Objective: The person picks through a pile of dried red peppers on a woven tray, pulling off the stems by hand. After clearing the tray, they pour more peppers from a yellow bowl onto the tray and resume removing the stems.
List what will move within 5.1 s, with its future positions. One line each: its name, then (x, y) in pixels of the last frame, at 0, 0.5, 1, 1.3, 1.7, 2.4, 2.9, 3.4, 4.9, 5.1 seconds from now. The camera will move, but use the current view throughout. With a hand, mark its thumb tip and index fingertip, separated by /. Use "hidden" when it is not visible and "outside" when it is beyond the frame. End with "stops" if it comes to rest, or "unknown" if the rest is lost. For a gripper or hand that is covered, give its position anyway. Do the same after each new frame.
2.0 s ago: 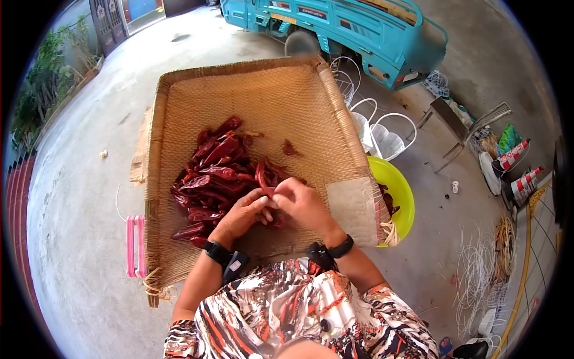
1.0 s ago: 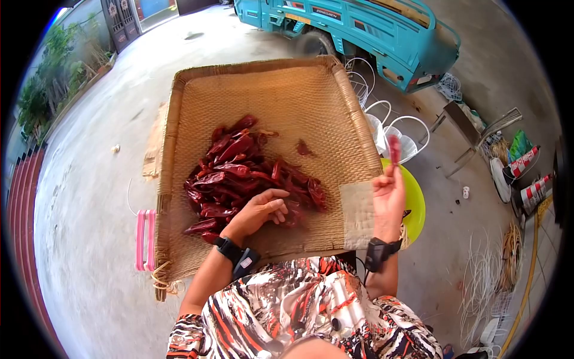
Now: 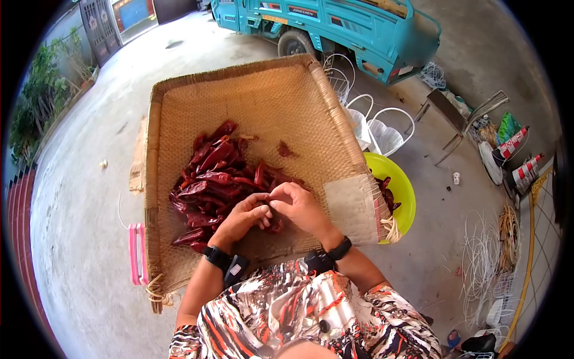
slender dried red pepper: (259, 173) (259, 173) (259, 173) (259, 173) (256, 175) (265, 203) (392, 160) hidden hidden hidden
broad dried red pepper: hidden hidden hidden hidden hidden hidden hidden hidden (315, 163) (378, 154)
left hand: (265, 204)/(271, 197) (261, 200)/(268, 204) (263, 203)/(269, 202) (263, 204)/(267, 206) (260, 201)/(265, 206) (255, 195)/(262, 203) (262, 201)/(269, 201) (261, 203)/(268, 202) stops
right hand: (276, 201)/(275, 195) (273, 204)/(275, 200) (361, 162)/(355, 160) (277, 176)/(271, 162) (265, 173)/(260, 170) (274, 208)/(275, 202) (384, 160)/(371, 154) (290, 182)/(289, 167) (329, 162)/(325, 165) (374, 159)/(367, 159)

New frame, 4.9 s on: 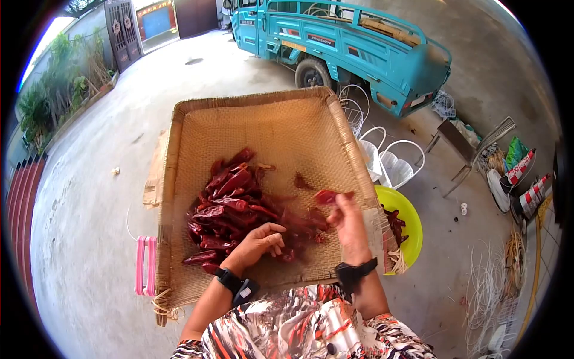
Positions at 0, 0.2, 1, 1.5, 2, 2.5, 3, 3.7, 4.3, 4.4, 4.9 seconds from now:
broad dried red pepper: (329, 197) (389, 189) hidden hidden hidden hidden hidden hidden hidden hidden hidden
wrinkled dried red pepper: (317, 218) (317, 218) (307, 222) (285, 226) (373, 193) hidden hidden hidden hidden hidden hidden
small dried red pepper piece: hidden hidden hidden hidden hidden hidden (278, 224) (380, 191) hidden hidden hidden
right hand: (342, 196)/(338, 199) (385, 195)/(377, 194) (305, 224)/(303, 217) (286, 230)/(285, 226) (378, 199)/(373, 199) (286, 215)/(290, 198) (281, 223)/(282, 218) (376, 195)/(372, 193) (303, 224)/(301, 218) (304, 223)/(302, 217) (303, 234)/(304, 227)

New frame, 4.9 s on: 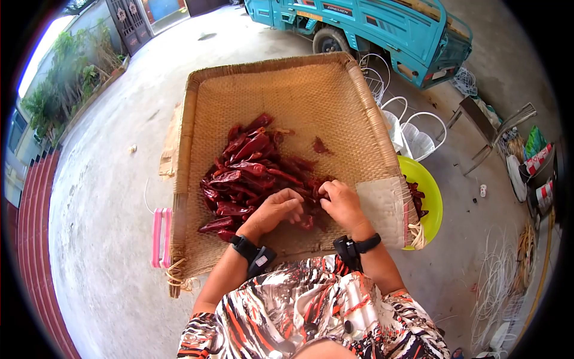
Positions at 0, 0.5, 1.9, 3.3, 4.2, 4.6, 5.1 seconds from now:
small dried red pepper piece: (321, 192) (300, 198) (304, 201) hidden hidden hidden hidden
flat bright red dried pepper: hidden hidden hidden (324, 189) (319, 184) (310, 178) (311, 197)
left hand: (297, 200)/(301, 201) (300, 201)/(302, 201) (302, 215)/(305, 186) (303, 206)/(306, 193) (301, 203)/(306, 193) (302, 202)/(306, 194) (301, 199)/(304, 199)
right hand: (323, 201)/(324, 194) (306, 204)/(308, 196) (307, 207)/(306, 202) (399, 170)/(394, 168) (332, 194)/(337, 188) (327, 187)/(329, 183) (326, 195)/(326, 190)

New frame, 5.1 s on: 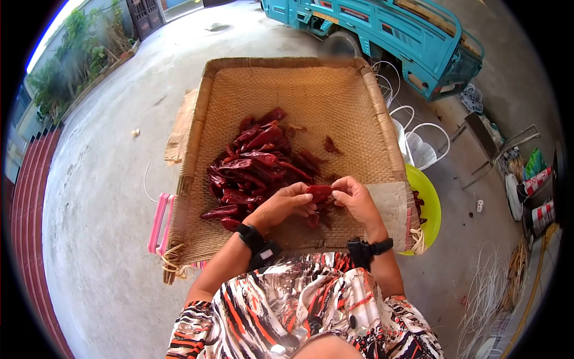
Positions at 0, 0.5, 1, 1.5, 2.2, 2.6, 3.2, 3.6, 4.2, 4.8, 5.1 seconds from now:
flat bright red dried pepper: (319, 192) (379, 155) hidden hidden hidden hidden hidden hidden hidden hidden hidden
dark red dried pepper: (305, 163) (305, 163) (305, 163) (309, 161) (313, 196) (392, 159) hidden hidden hidden hidden hidden
small dark pepper scrap: hidden (333, 177) (333, 177) (333, 177) (333, 177) (333, 177) (333, 177) (333, 177) (311, 190) hidden hidden
right hand: (334, 191)/(334, 187) (390, 172)/(387, 167) (322, 172)/(324, 165) (315, 170)/(319, 164) (325, 202)/(322, 201) (396, 176)/(393, 175) (350, 177)/(350, 172) (334, 181)/(334, 172) (314, 191)/(315, 189) (424, 177)/(415, 173) (363, 153)/(359, 152)

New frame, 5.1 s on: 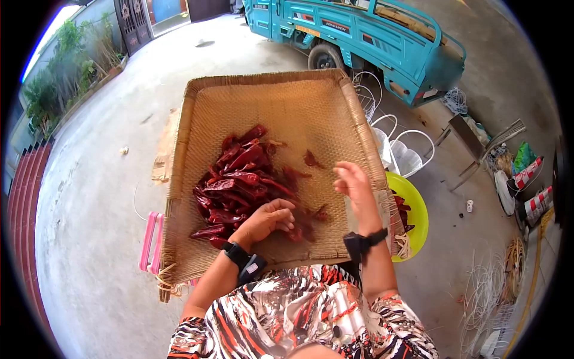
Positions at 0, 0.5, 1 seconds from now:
dried pepper scrap with stem: (311, 160) (311, 163) (290, 203)
right hand: (342, 167)/(339, 166) (305, 170)/(313, 163) (292, 202)/(292, 203)

